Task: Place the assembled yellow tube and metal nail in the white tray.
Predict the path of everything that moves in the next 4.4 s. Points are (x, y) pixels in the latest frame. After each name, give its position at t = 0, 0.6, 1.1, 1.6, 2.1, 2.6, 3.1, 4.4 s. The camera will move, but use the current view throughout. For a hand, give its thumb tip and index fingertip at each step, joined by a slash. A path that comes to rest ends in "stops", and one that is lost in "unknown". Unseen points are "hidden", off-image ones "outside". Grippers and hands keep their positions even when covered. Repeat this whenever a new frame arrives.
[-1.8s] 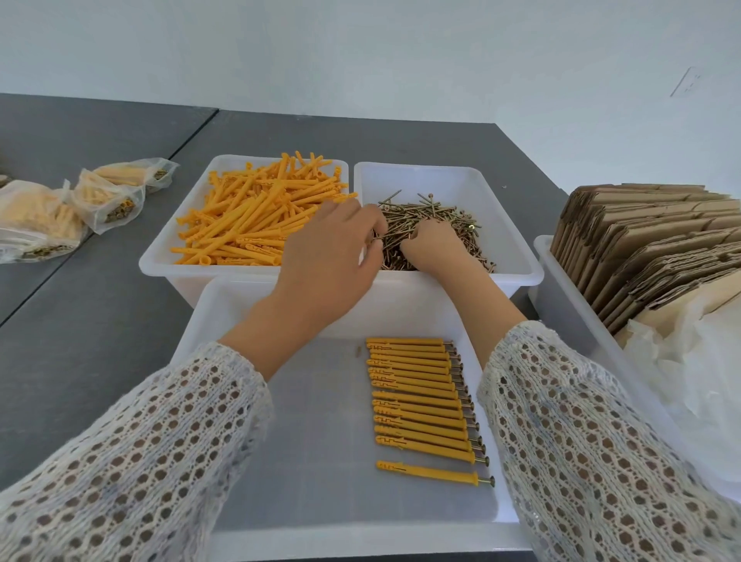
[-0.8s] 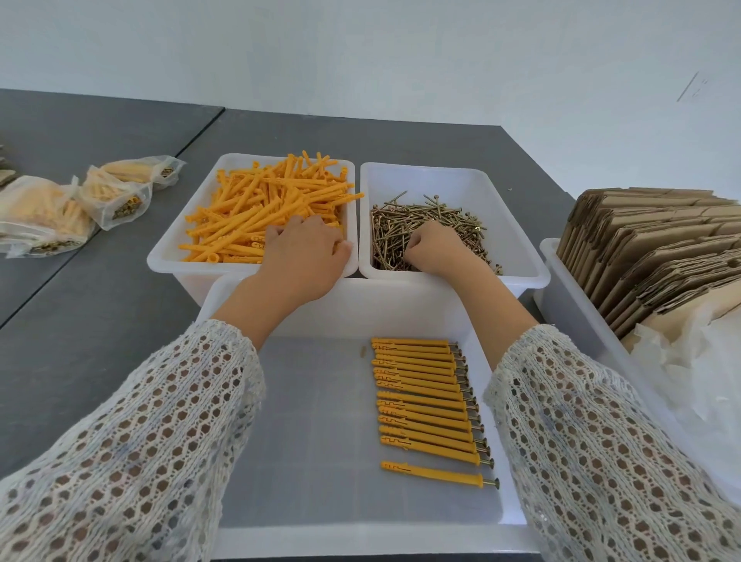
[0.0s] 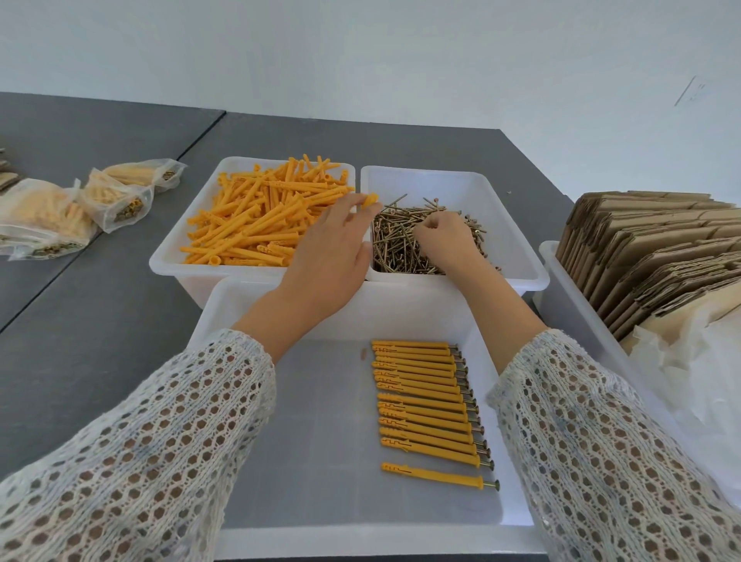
yellow plastic tube: (366, 202) (384, 207) (373, 225) (366, 223) (362, 213) (468, 275) (490, 483) (434, 480)
metal nail: (412, 229) (405, 210) (389, 205) (388, 206) (380, 196) (485, 269) (502, 479) (494, 492)
left hand: (362, 237)/(376, 200) (373, 224)/(388, 215) (374, 228)/(368, 225) (365, 225)/(358, 225) (361, 217)/(354, 214) (462, 284)/(459, 275) (474, 476)/(478, 467) (496, 392)/(461, 390)
right hand: (423, 231)/(422, 243) (435, 192)/(410, 203) (405, 196)/(395, 194) (410, 196)/(402, 196) (400, 185)/(383, 166) (479, 217)/(464, 209) (456, 225)/(443, 217) (450, 227)/(434, 225)

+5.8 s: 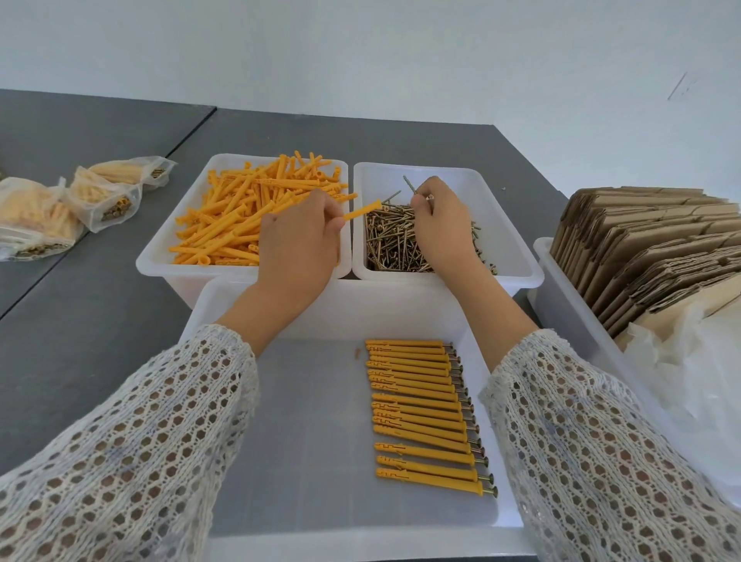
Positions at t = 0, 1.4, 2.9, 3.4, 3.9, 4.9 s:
yellow plastic tube: (357, 213) (346, 231) hidden hidden (430, 493) (430, 493)
metal nail: (412, 189) (367, 213) hidden hidden (493, 506) (493, 506)
left hand: (336, 212)/(337, 215) (339, 224)/(350, 228) unknown
right hand: (424, 197)/(416, 207) (361, 207)/(356, 199) unknown

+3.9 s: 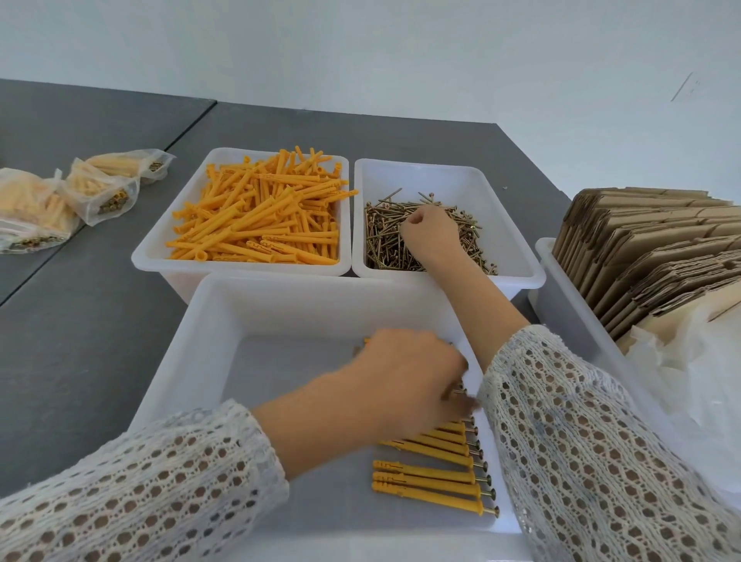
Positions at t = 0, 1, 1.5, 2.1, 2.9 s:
yellow plastic tube: hidden hidden (330, 223) (344, 221) (337, 213)
metal nail: hidden (425, 197) (423, 200) (382, 202) (360, 210)

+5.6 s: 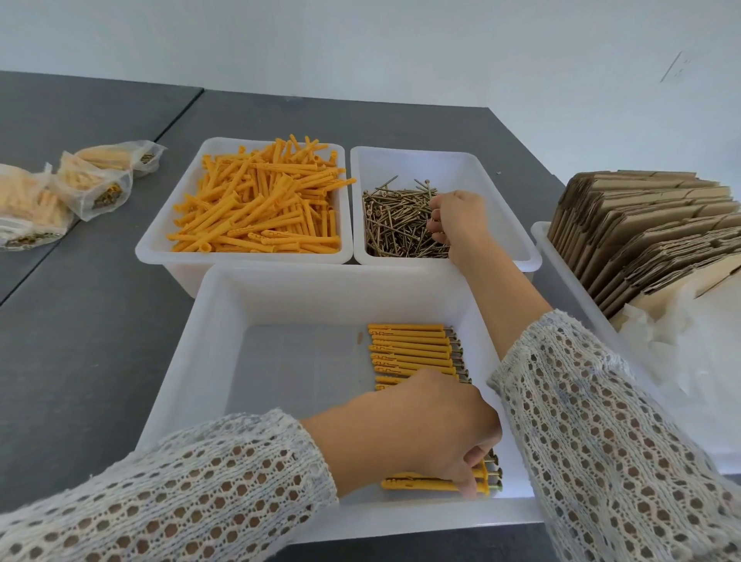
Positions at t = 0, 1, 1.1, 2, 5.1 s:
yellow plastic tube: hidden hidden hidden (324, 232) (480, 484)
metal nail: hidden hidden hidden (421, 182) (496, 482)
left hand: (474, 479)/(454, 457) (486, 373)/(455, 374) (468, 317)/(444, 324) (314, 228)/(321, 233) (476, 466)/(464, 463)
right hand: (444, 209)/(429, 205) (419, 239)/(425, 239) (422, 239)/(425, 238) (437, 187)/(425, 181) (453, 201)/(430, 198)

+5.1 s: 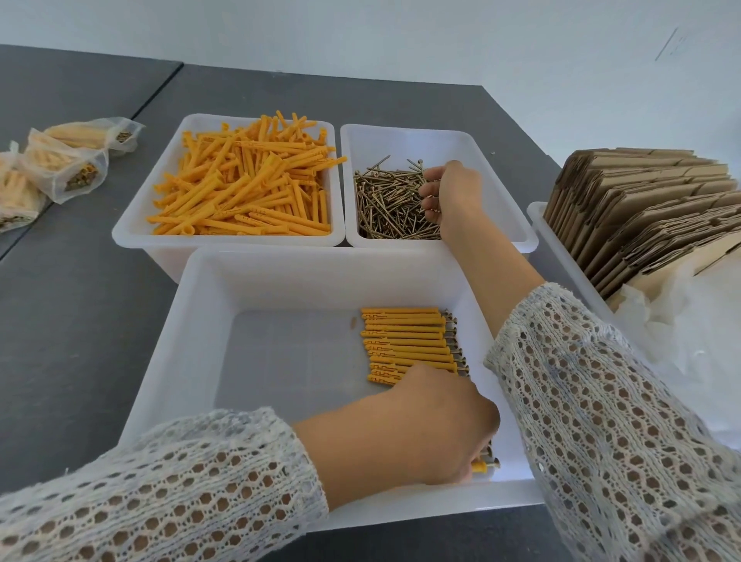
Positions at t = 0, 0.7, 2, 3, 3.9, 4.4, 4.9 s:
yellow plastic tube: hidden (422, 446) (456, 442) hidden (427, 454) stops
yellow plastic tube: hidden (426, 457) (449, 453) hidden (430, 466) stops
yellow plastic tube: (476, 467) (432, 468) (434, 467) (445, 480) (429, 479) stops
row of yellow tubes with nails: (411, 352) (442, 379) (448, 381) (420, 358) (440, 376) (416, 367) (416, 367)
left hand: (472, 449)/(461, 447) (474, 421)/(445, 317) (479, 405)/(448, 325) (501, 451)/(463, 336) (484, 401)/(453, 310) (358, 199)/(362, 193) (296, 205)/(290, 215)
right hand: (448, 180)/(424, 178) (449, 181)/(425, 180) (446, 180)/(423, 180) (444, 178)/(421, 181) (440, 185)/(419, 186) (405, 207)/(405, 217) (407, 226)/(410, 214)

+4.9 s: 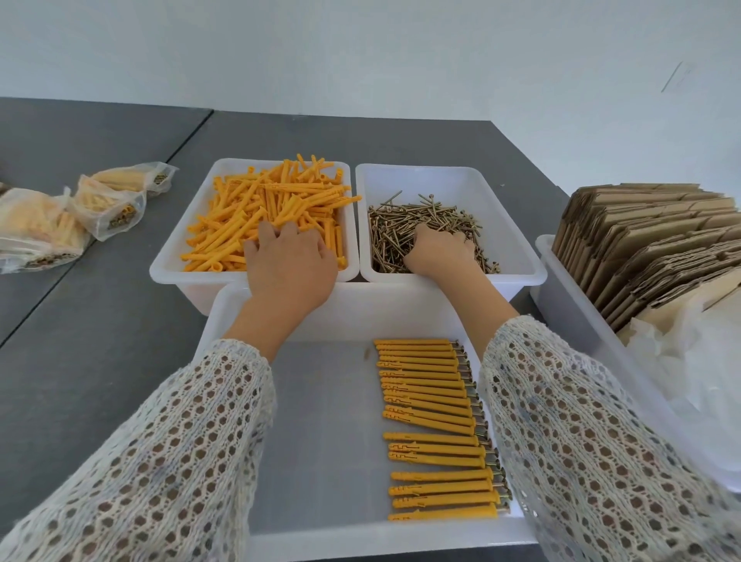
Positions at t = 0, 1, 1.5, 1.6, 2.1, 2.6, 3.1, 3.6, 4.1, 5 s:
yellow plastic tube: hidden (352, 220) (354, 226) (352, 226) (338, 229) (358, 239) (346, 219) (324, 309) (268, 358) (317, 343)
metal nail: hidden (427, 190) (394, 214) (388, 221) (377, 225) (376, 237) (366, 211) (297, 249) hidden hidden
left hand: (314, 242)/(309, 250) (334, 227)/(348, 216) (337, 227)/(351, 220) (334, 226)/(347, 219) (309, 231)/(329, 223) (328, 237)/(354, 241) (350, 216)/(362, 226) (272, 189)/(302, 186) (269, 187)/(301, 187) (324, 234)/(324, 251)
right hand: (419, 259)/(421, 247) (429, 201)/(425, 185) (382, 221)/(379, 220) (380, 233)/(373, 226) (381, 230)/(370, 227) (379, 228)/(379, 233) (351, 209)/(349, 214) (301, 268)/(309, 291) (277, 337)/(272, 334) (409, 238)/(404, 247)

